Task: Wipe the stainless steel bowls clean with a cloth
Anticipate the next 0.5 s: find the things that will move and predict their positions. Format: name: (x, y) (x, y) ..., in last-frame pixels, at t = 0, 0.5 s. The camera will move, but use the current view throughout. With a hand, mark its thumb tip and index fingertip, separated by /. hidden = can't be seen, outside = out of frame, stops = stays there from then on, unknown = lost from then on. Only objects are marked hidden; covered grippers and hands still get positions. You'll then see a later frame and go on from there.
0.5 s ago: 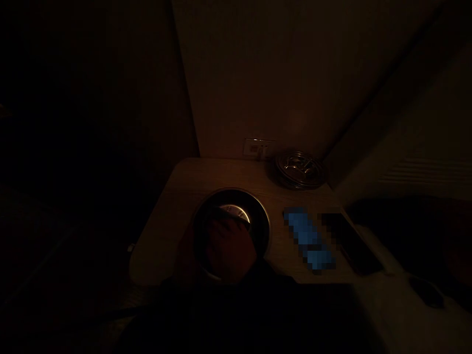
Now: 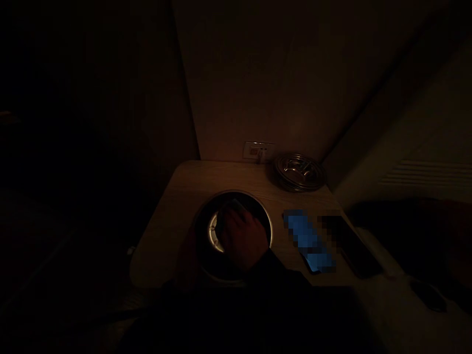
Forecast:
dark cloth: (231, 214) (225, 234)
right hand: (223, 231)/(221, 215) (211, 259)/(205, 245)

